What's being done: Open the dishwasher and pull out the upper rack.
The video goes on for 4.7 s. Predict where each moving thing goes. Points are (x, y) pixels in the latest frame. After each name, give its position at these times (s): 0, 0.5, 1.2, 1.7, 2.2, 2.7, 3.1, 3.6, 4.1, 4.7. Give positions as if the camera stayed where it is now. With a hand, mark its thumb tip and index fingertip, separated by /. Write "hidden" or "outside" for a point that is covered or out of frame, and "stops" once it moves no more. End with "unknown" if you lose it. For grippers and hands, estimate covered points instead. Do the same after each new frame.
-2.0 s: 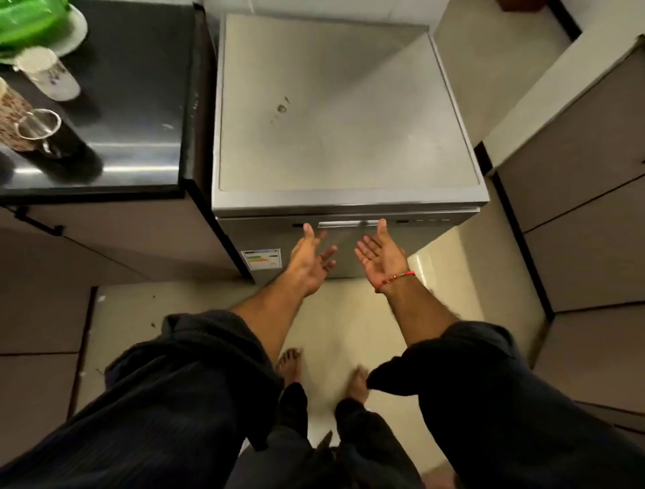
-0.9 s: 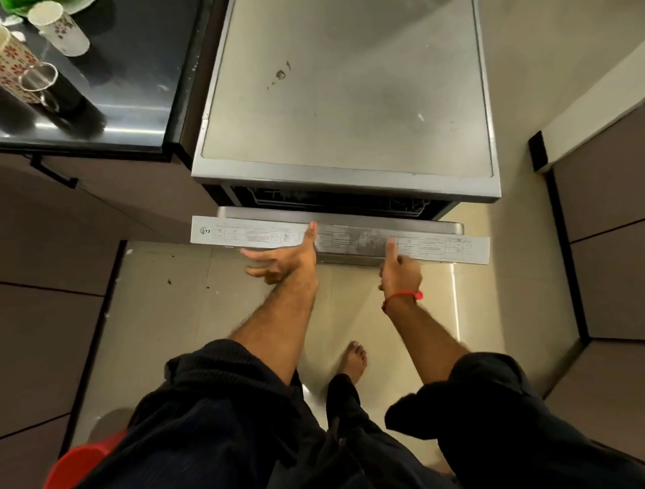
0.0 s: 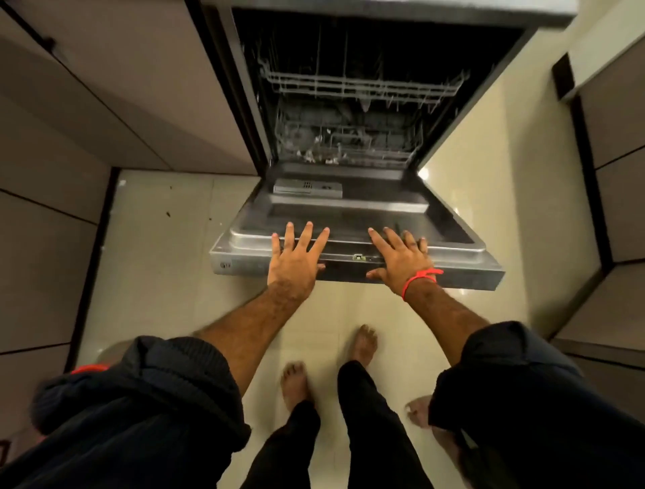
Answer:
dishwasher door: (353, 227) (341, 248) (337, 240) (332, 257) stops
upper wire dishwasher rack: (363, 71) (363, 71) (363, 71) (363, 71) (363, 71) (356, 52) (356, 83) (360, 141) (361, 181) (363, 148)
left hand: (323, 262)/(323, 226) (299, 346)/(316, 312) (304, 340)/(315, 317) (319, 241)/(317, 241) (302, 76)/(309, 99) (319, 73)/(319, 84) (313, 117)/(316, 126) (311, 197)/(312, 196) (307, 259)/(308, 258) (293, 262)/(284, 265)
right hand: (368, 271)/(374, 227) (361, 355)/(354, 315) (357, 348)/(346, 319) (354, 253)/(351, 255) (380, 88)/(369, 105) (382, 72)/(372, 83) (381, 121)/(374, 126) (384, 200)/(382, 204) (386, 264)/(383, 264) (388, 265)/(381, 267)

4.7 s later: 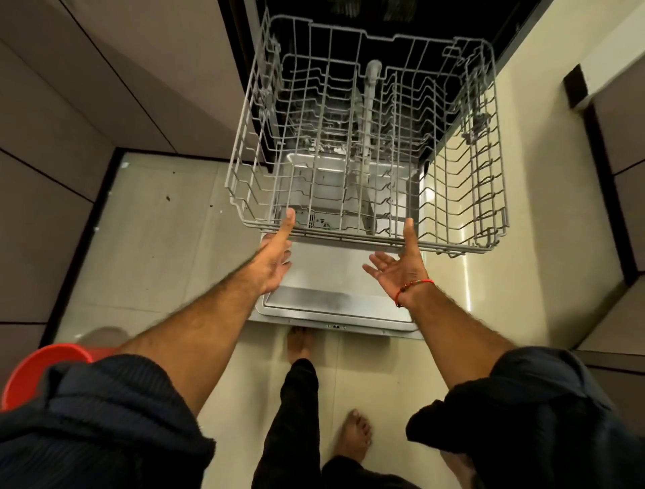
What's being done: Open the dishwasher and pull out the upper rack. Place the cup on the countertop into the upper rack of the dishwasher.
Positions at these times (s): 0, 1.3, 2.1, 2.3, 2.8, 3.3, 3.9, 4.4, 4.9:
small steel cup: hidden outside outside outside outside (266, 11) (326, 133) (340, 130) (335, 147)
left hand: (296, 216)/(285, 231) outside outside outside outside outside/(258, 0) (303, 35)/(308, 52) (303, 32)/(310, 47) (300, 34)/(305, 50)
right hand: (402, 225)/(391, 239) outside outside outside outside (243, 17)/(291, 10) (308, 131)/(339, 132) (319, 131)/(354, 126) (315, 150)/(348, 145)

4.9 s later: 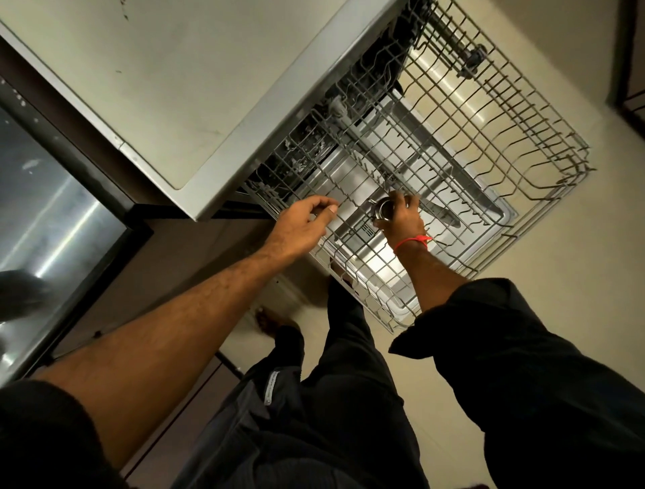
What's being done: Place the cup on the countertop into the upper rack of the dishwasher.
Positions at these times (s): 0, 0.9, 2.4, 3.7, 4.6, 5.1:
cream mug with red floral pattern: outside outside (273, 284) (362, 257) hidden hidden
left hand: (334, 207)/(337, 202) (61, 308)/(45, 308) (254, 242)/(278, 276) (331, 246)/(331, 237) outside outside
right hand: (377, 227)/(392, 195) (165, 247)/(160, 239) (253, 335)/(253, 262) (349, 279)/(370, 237) outside outside

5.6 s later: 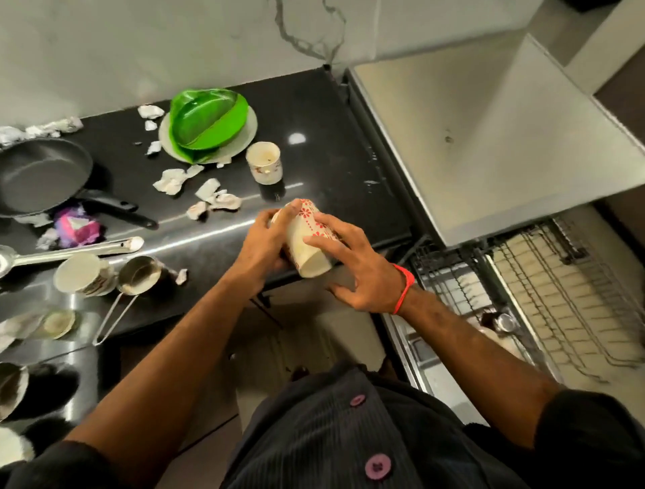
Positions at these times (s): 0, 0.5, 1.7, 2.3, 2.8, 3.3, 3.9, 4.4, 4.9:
cream mug with red floral pattern: (305, 239) (448, 301) (456, 304) stops
small white cup with flower print: (264, 163) (264, 163) (264, 163) (264, 163) (256, 162) (294, 195) (481, 247) (505, 284) (483, 292)
left hand: (299, 202)/(294, 215) (488, 264)/(474, 298) (457, 285)/(458, 281) (306, 245)/(300, 225) (238, 223)/(229, 208) (302, 194)/(298, 184) (479, 235)/(485, 261) (513, 267)/(501, 263) (496, 265)/(491, 263)
right hand: (326, 281)/(311, 232) (470, 317)/(490, 271) (469, 298)/(482, 272) (325, 241)/(315, 219) (269, 181)/(264, 163) (302, 206)/(309, 188) (485, 255)/(498, 244) (502, 294)/(519, 276) (496, 311)/(481, 280)

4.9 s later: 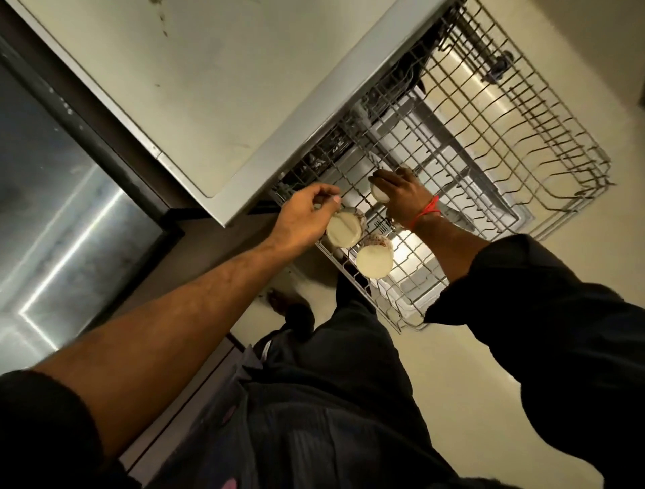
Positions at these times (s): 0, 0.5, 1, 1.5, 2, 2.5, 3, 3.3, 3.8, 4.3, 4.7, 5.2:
small steel measuring cup with wire handle: outside outside outside outside outside outside outside outside (251, 208) (468, 131) (470, 159) (471, 157)
left hand: (336, 199)/(338, 190) (334, 205)/(336, 198) (337, 213)/(339, 206) (300, 217)/(303, 206) (47, 324)/(15, 307) outside outside outside (266, 241)/(246, 181) (461, 149)/(463, 124) (461, 167)/(466, 140) (443, 162)/(458, 125)
right hand: (397, 212)/(371, 179) (390, 215)/(368, 185) (394, 211)/(371, 179) (377, 193)/(364, 175) (108, 306)/(59, 289) outside outside outside (334, 260)/(333, 246) (510, 177)/(509, 170) (493, 198)/(492, 193) (515, 185)/(519, 170)

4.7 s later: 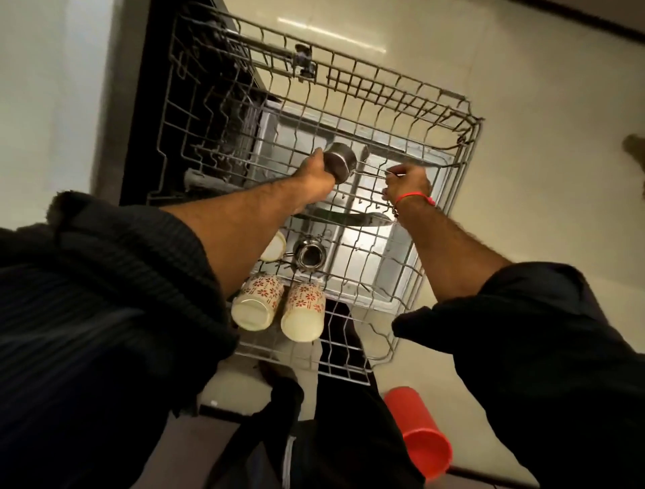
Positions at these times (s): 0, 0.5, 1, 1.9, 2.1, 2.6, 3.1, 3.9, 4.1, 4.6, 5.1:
small white cup with dark print: outside outside outside outside outside outside outside (195, 271) (210, 239) (235, 240) (178, 311)
left hand: (328, 180)/(320, 147) (291, 203)/(282, 156) outside outside outside outside outside (213, 286)/(188, 253) (222, 253)/(210, 227) (237, 258)/(220, 219) (148, 388)/(130, 352)
right hand: (388, 181)/(383, 178) (384, 179)/(380, 159) outside outside outside outside outside (229, 285)/(210, 235) (254, 258)/(228, 217) (264, 256)/(244, 223) (208, 338)/(190, 351)

